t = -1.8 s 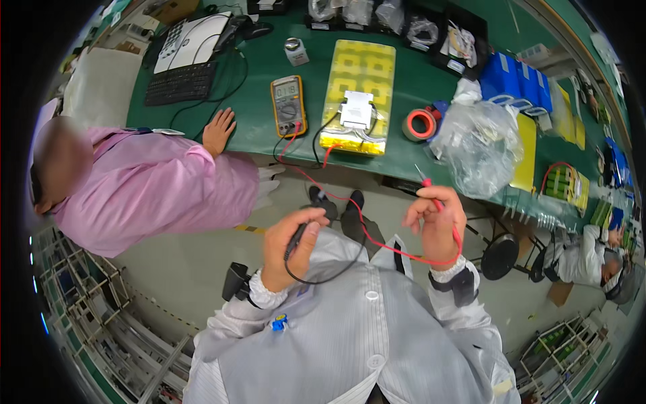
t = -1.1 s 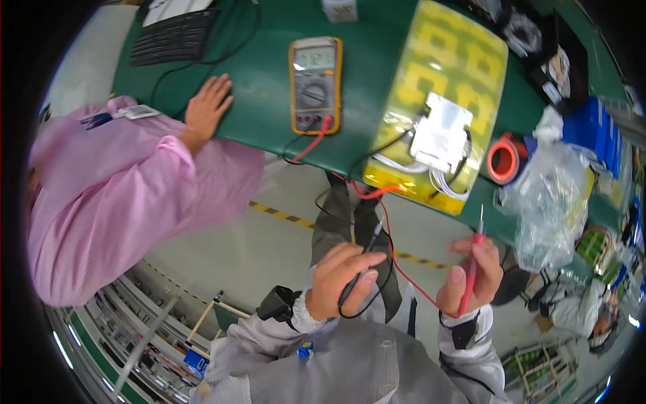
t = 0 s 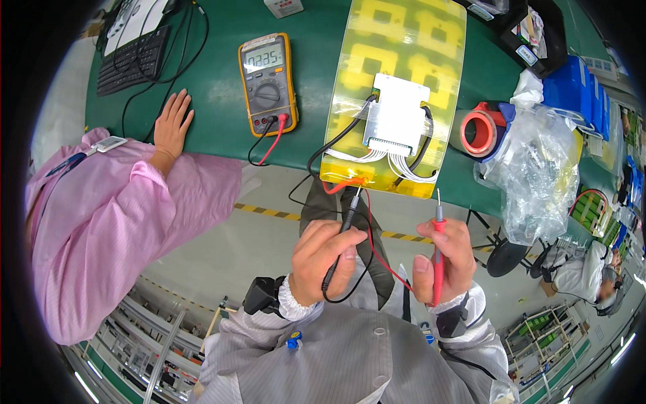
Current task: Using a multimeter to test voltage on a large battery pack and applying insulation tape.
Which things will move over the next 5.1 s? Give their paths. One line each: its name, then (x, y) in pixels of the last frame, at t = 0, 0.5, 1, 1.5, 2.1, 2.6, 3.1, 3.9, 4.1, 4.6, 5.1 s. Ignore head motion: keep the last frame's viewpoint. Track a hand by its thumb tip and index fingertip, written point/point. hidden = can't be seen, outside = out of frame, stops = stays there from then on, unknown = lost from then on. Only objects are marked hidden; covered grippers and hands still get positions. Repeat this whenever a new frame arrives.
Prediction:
red multimeter probe: (438, 257) (514, 191) (489, 123) (482, 118) (489, 119) (495, 118) (496, 118) (496, 115) (492, 113) (493, 124) (455, 199)
black multimeter probe: (340, 243) (334, 246) (326, 248) (327, 249) (340, 250) (347, 252) (351, 251) (349, 253) (346, 250) (331, 249) (325, 247)
left hand: (350, 246)/(359, 232) (342, 250)/(352, 236) (336, 253)/(344, 240) (337, 252)/(343, 242) (348, 255)/(355, 243) (356, 251)/(365, 237) (360, 251)/(368, 238) (359, 252)/(369, 238) (356, 252)/(366, 242) (344, 252)/(352, 240) (334, 252)/(342, 241)
right hand: (417, 254)/(433, 233) (505, 193)/(498, 169) (478, 113)/(460, 108) (464, 105)/(450, 107) (467, 110)/(457, 112) (473, 109)/(462, 112) (476, 107)/(465, 110) (473, 102)/(463, 110) (473, 104)/(463, 110) (477, 109)/(463, 112) (432, 167)/(440, 146)

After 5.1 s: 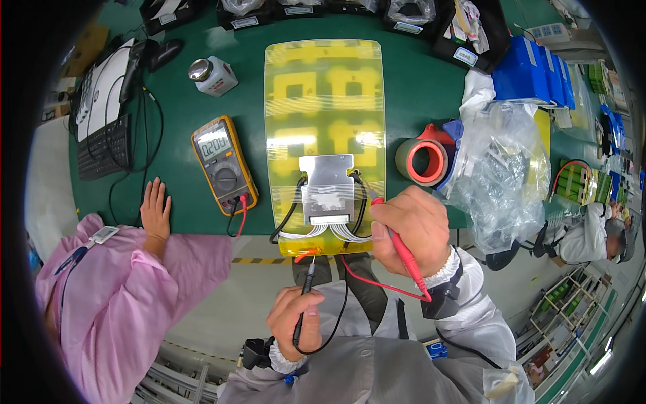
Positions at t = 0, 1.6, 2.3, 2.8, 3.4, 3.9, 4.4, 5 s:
red multimeter probe: (401, 247) (441, 279) (450, 209) (456, 231) (403, 314) (398, 306) (396, 291) (395, 291)
black multimeter probe: (304, 303) (256, 273) (264, 269) (291, 288) (310, 324) (311, 316) (322, 303) (319, 302)
left hand: (313, 305)/(317, 296) (313, 290)/(285, 297) (328, 302)/(288, 302) (349, 332)/(309, 326) (329, 359)/(331, 309) (323, 318)/(315, 302) (334, 299)/(318, 286) (330, 302)/(314, 288)
right hand: (376, 221)/(375, 205) (411, 286)/(414, 273) (425, 225)/(426, 195) (441, 249)/(438, 224) (388, 323)/(383, 306) (385, 310)/(375, 297) (384, 287)/(374, 279) (383, 286)/(373, 278)

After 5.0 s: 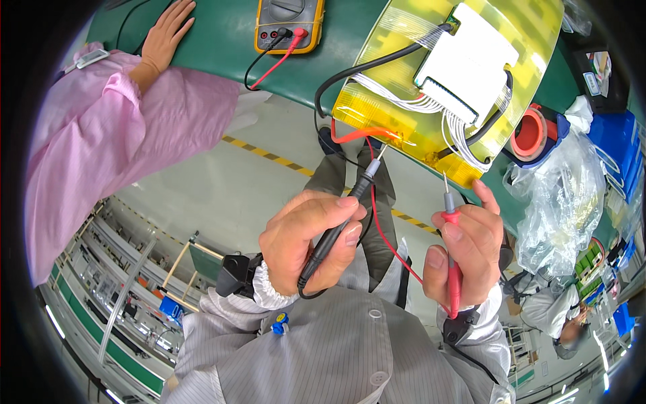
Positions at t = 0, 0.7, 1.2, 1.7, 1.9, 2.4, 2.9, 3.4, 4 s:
red multimeter probe: (453, 258) (485, 259) (575, 195) (579, 154) (578, 137) (588, 153) (436, 230) (428, 191) (444, 195)
black multimeter probe: (339, 222) (337, 223) (328, 227) (307, 232) (302, 232) (314, 235) (329, 224) (337, 214) (355, 217)
left hand: (351, 229)/(346, 197) (351, 223)/(348, 199) (338, 227)/(336, 202) (319, 230)/(311, 205) (316, 238)/(298, 211) (325, 237)/(315, 209) (343, 218)/(341, 193) (352, 207)/(348, 185) (377, 216)/(379, 187)
right hand: (431, 242)/(440, 225) (456, 253)/(477, 227) (574, 208)/(566, 159) (569, 147)/(558, 119) (567, 125)/(554, 103) (589, 167)/(567, 121) (422, 227)/(423, 189) (405, 187)/(422, 163) (429, 188)/(443, 170)

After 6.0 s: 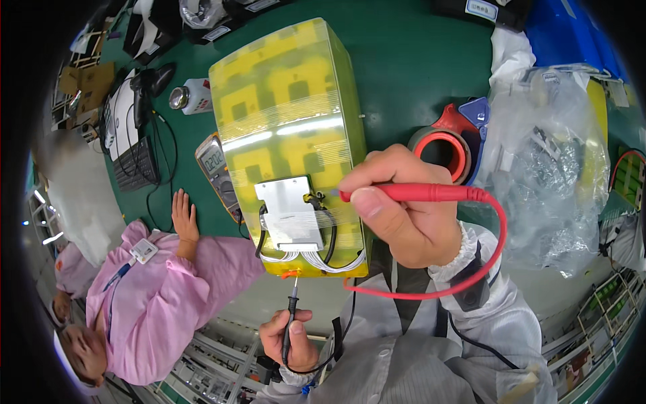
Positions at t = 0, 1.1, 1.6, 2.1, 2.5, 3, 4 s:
red multimeter probe: (404, 192) (379, 189) (354, 173) (370, 153) (393, 157) (396, 159) (397, 246)
black multimeter probe: (289, 325) (291, 326) (281, 320) (291, 313) (301, 314) (304, 315) (297, 314)
left hand: (297, 324)/(284, 312) (300, 328)/(285, 318) (294, 320)/(278, 309) (302, 307)/(291, 293) (311, 308)/(302, 292) (315, 310)/(306, 294) (306, 310)/(297, 298)
right hand: (357, 201)/(351, 186) (330, 198)/(340, 189) (314, 187)/(318, 176) (340, 167)/(346, 160) (360, 164)/(372, 161) (362, 163)/(378, 160) (373, 250)/(393, 210)

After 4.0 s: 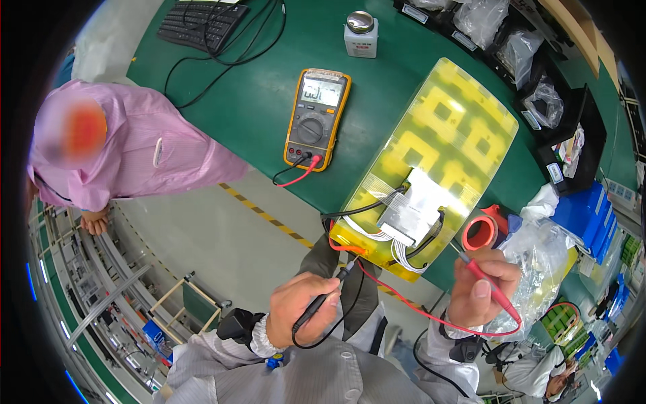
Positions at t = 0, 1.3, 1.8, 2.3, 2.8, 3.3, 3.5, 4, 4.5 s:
red multimeter probe: (489, 285) (456, 287) (417, 336) (325, 360) (332, 394) outside outside outside outside
black multimeter probe: (321, 297) (310, 304) (290, 299) (272, 294) (237, 330) (210, 374) (207, 375) (186, 375) (252, 395)
left hand: (331, 296)/(333, 283) (324, 302)/(327, 285) (308, 317)/(308, 302) (297, 323)/(273, 303) (267, 344)/(242, 332) (251, 403)/(223, 379) (247, 403)/(219, 379) (222, 396)/(202, 379) outside/(259, 397)
right hand: (481, 282)/(487, 262) (425, 278)/(448, 261) (398, 328)/(406, 319) (315, 352)/(310, 353) (322, 378)/(310, 389) outside outside outside outside

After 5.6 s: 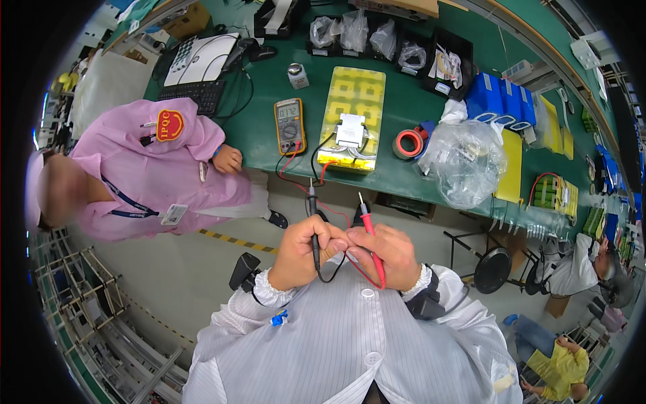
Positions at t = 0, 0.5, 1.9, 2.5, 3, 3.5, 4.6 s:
red multimeter probe: (372, 242) (359, 222) (380, 221) (381, 241) (375, 239) (381, 231) (390, 208)
black multimeter probe: (314, 228) (300, 220) (327, 216) (332, 245) (323, 243) (325, 232) (354, 215)
left hand: (343, 243)/(322, 246) (328, 235)/(308, 231) (350, 235)/(331, 223) (355, 265)/(334, 256) (347, 262)/(328, 254) (350, 254)/(332, 244) (382, 222)/(368, 212)
right hand: (349, 253)/(352, 236) (338, 236)/(356, 227) (358, 222)/(375, 222) (357, 249)/(367, 241) (359, 250)/(358, 235) (355, 240)/(369, 232) (610, 302)/(610, 305)

